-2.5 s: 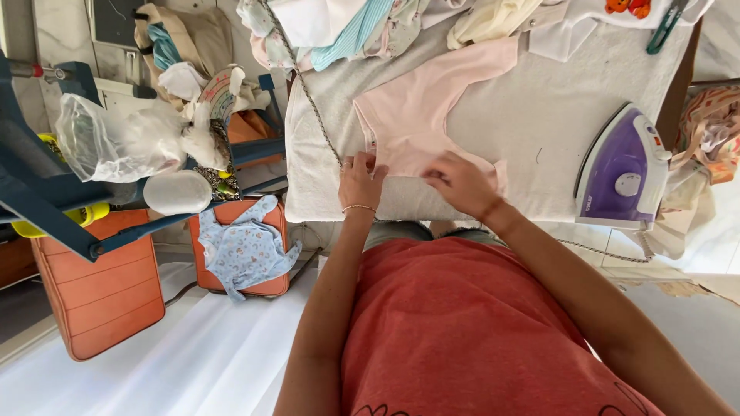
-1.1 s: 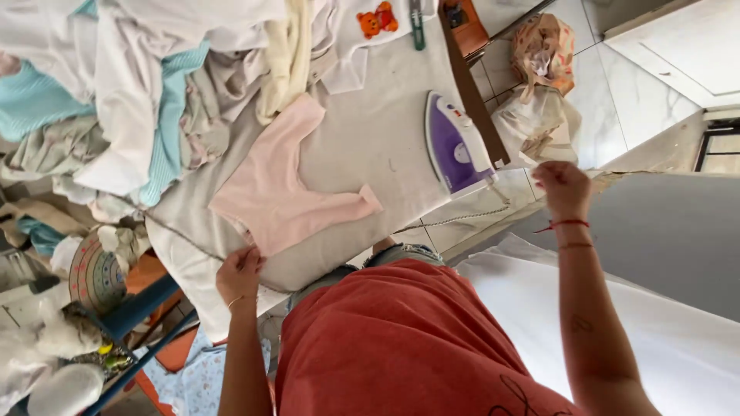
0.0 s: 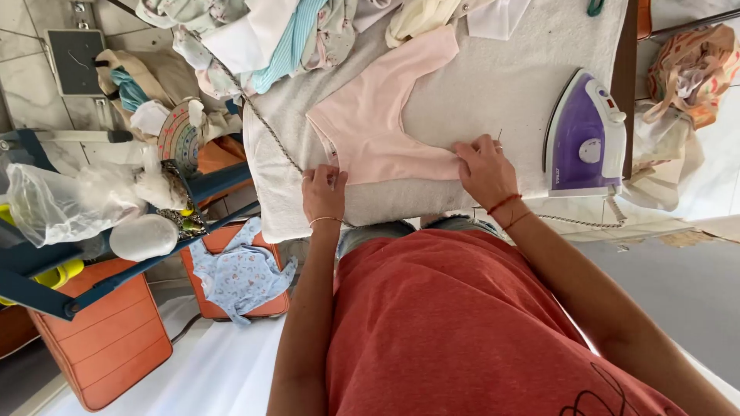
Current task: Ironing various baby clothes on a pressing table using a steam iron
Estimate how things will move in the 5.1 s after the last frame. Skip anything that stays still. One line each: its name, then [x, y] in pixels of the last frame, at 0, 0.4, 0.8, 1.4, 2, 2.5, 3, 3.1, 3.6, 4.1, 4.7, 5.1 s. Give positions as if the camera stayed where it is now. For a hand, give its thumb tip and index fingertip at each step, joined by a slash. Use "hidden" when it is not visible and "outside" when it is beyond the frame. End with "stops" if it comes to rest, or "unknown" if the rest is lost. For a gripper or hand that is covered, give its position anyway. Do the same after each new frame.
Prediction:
pink baby pants: [379, 129] [379, 128] [381, 127] [392, 136] [389, 65] [386, 134] [390, 132] stops
left hand: [346, 175]/[335, 173] [340, 178]/[332, 180] [347, 176]/[340, 176] [331, 173]/[332, 173] [301, 122]/[303, 125] [355, 175]/[346, 179] [357, 173]/[349, 178] [356, 172]/[348, 177] [357, 172]/[351, 177] [359, 173]/[350, 176] [446, 190]/[445, 151] [490, 222]/[519, 181]
right hand: [460, 164]/[460, 147] [505, 140]/[505, 133] [480, 157]/[494, 138] [518, 165]/[511, 146] [592, 106]/[629, 91] [479, 157]/[486, 150] [507, 175]/[511, 137] [512, 168]/[515, 142] [503, 157]/[496, 149] [485, 173]/[501, 161] [499, 191]/[499, 155] [609, 150]/[637, 136]

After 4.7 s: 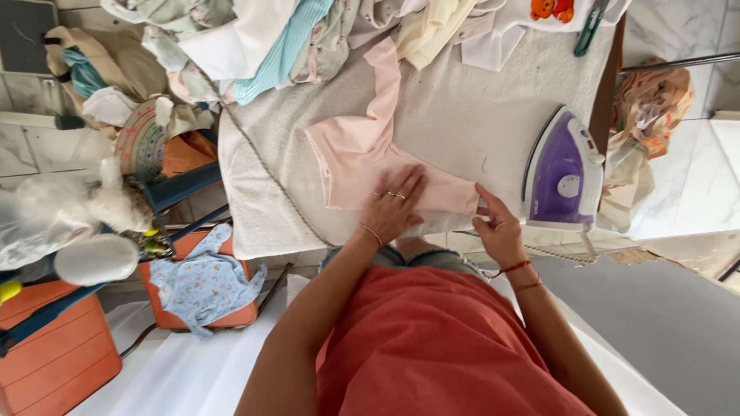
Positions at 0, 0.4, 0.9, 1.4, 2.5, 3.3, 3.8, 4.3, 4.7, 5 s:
purple and white steam iron: [564, 173] [564, 173] [502, 189] [406, 209] [376, 211] [468, 232] [485, 231] [431, 197] [530, 182] [538, 150]
left hand: [426, 216]/[427, 178] [467, 248]/[497, 212] [340, 203]/[336, 195] [328, 204]/[321, 201] [323, 205]/[318, 202] [322, 205]/[318, 202] [346, 196]/[347, 184] [360, 182]/[335, 149] [328, 141]/[301, 134] [350, 166]/[342, 160]
right hand: [477, 221]/[479, 186] [585, 193]/[611, 182] [495, 201]/[518, 179] [403, 220]/[397, 194] [374, 228]/[361, 199] [458, 239]/[468, 207] [478, 240]/[493, 208] [429, 205]/[437, 173] [533, 175]/[550, 152] [461, 153]/[477, 97]

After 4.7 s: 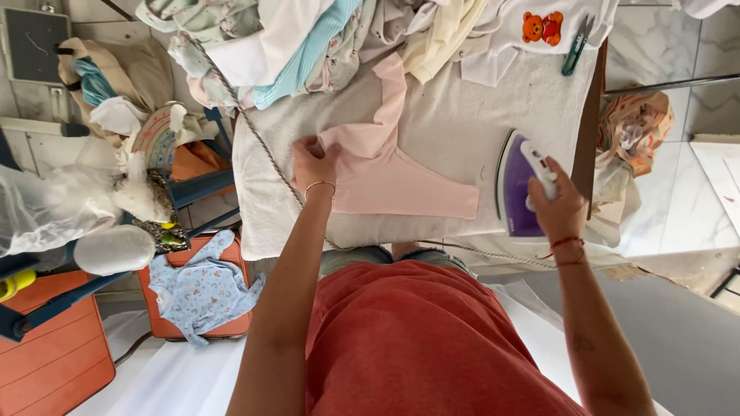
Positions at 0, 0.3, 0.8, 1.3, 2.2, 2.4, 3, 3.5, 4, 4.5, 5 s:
pink baby pants: [379, 159] [394, 165] [362, 229] [363, 163] [366, 162] [366, 162] [371, 163] [371, 162] [372, 167] [369, 173] [369, 173]
purple and white steam iron: [528, 187] [536, 158] [536, 158] [536, 158] [536, 158] [536, 158] [536, 158] [536, 158] [536, 158] [530, 157] [422, 200]
left hand: [340, 149]/[314, 142] [365, 167]/[359, 161] [295, 209]/[296, 198] [420, 207]/[420, 197] [374, 189]/[383, 169] [377, 192]/[389, 172] [393, 198]/[406, 173] [406, 188]/[418, 162] [440, 212]/[442, 175] [458, 251]/[481, 244] [377, 218]/[375, 213]
right hand: [531, 181]/[546, 160] [467, 156]/[483, 105] [444, 233]/[460, 220] [456, 216]/[447, 188] [471, 202]/[486, 201] [455, 205]/[473, 185] [466, 224]/[481, 190] [460, 220]/[474, 188] [464, 234]/[496, 195] [539, 168]/[570, 147] [420, 209]/[421, 178]

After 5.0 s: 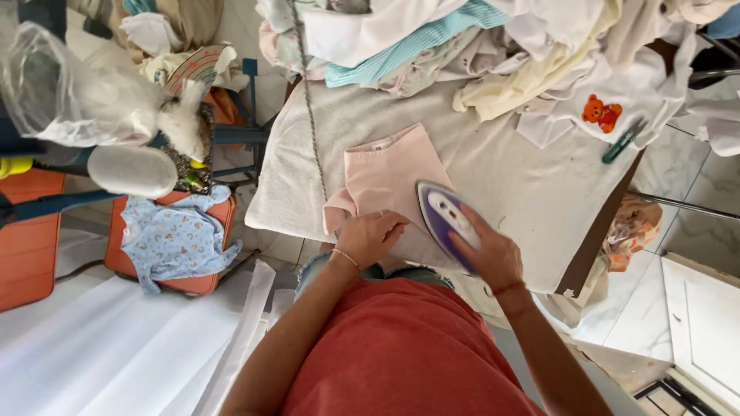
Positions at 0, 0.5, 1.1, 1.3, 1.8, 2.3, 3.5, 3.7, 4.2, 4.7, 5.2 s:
pink baby pants: [393, 179] [406, 181] [394, 182] [402, 181] [393, 183] [395, 180] [427, 185] [448, 215] [455, 291] [435, 170] [442, 160]
purple and white steam iron: [453, 226] [471, 244] [438, 207] [459, 245] [427, 198] [437, 191] [535, 228] stops
left hand: [405, 228]/[404, 223] [378, 161]/[366, 141] [375, 159]/[363, 149] [374, 159]/[361, 148] [390, 147]/[381, 141] [389, 146]/[380, 141] [411, 179]/[406, 164] [435, 227]/[436, 215] [399, 295]/[398, 275] [345, 195]/[340, 184] [362, 210]/[352, 204]
right hand: [448, 234]/[459, 206] [461, 251]/[473, 222] [432, 221]/[436, 186] [450, 262]/[452, 228] [422, 200]/[432, 173] [429, 193]/[440, 168] [552, 223]/[595, 201] [492, 248]/[570, 190] [472, 336]/[471, 316] [499, 155]/[511, 133] [481, 192]/[489, 176]

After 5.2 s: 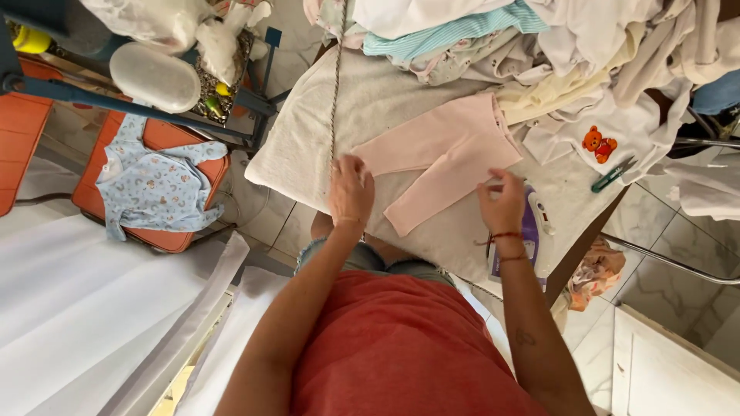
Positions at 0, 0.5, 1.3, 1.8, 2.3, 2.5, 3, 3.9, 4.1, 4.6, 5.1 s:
pink baby pants: [451, 148] [462, 151] [469, 158] stops
purple and white steam iron: [523, 235] [523, 235] [521, 239] [421, 169] [384, 203] [388, 175] [432, 151] [387, 165] [433, 150] [430, 148] [421, 229]
left hand: [366, 178]/[360, 169] [417, 239]/[410, 237] [402, 177]/[411, 142] [343, 167]/[351, 136] [317, 118]/[337, 104] [395, 79]/[410, 74] [489, 106]/[494, 95] [494, 106]/[509, 99] [503, 87]/[518, 94] [503, 90]/[507, 97] [512, 113]/[530, 117]
right hand: [481, 186]/[491, 171] [514, 150]/[520, 140] [542, 211]/[557, 217] [417, 149]/[444, 127] [377, 181]/[389, 152] [409, 146]/[430, 141] [470, 120]/[483, 135] [426, 135]/[443, 133] [468, 122]/[485, 120] [462, 125]/[476, 120] [459, 221]/[473, 192]

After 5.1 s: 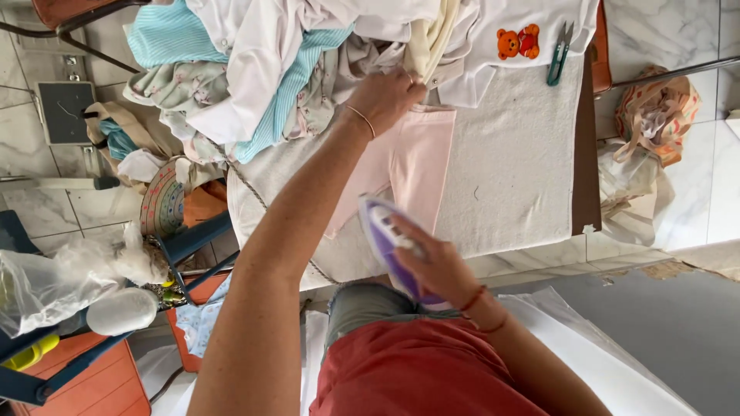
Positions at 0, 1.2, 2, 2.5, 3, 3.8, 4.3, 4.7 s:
purple and white steam iron: [401, 252] [429, 195] [449, 236] [448, 238] [514, 171] [569, 199] [451, 192] [430, 179]
left hand: [399, 98]/[416, 89] [417, 113]/[418, 105] [400, 257]/[395, 264] [398, 258]/[393, 262] [400, 254]/[389, 253] [453, 185]/[440, 148] [379, 196]/[378, 179] [367, 196]/[358, 169]
right hand: [400, 251]/[393, 218] [431, 191]/[436, 165] [444, 254]/[418, 238] [444, 255]/[417, 236] [505, 171]/[502, 141] [576, 195]/[593, 164] [452, 189]/[470, 163] [434, 172]/[452, 154]

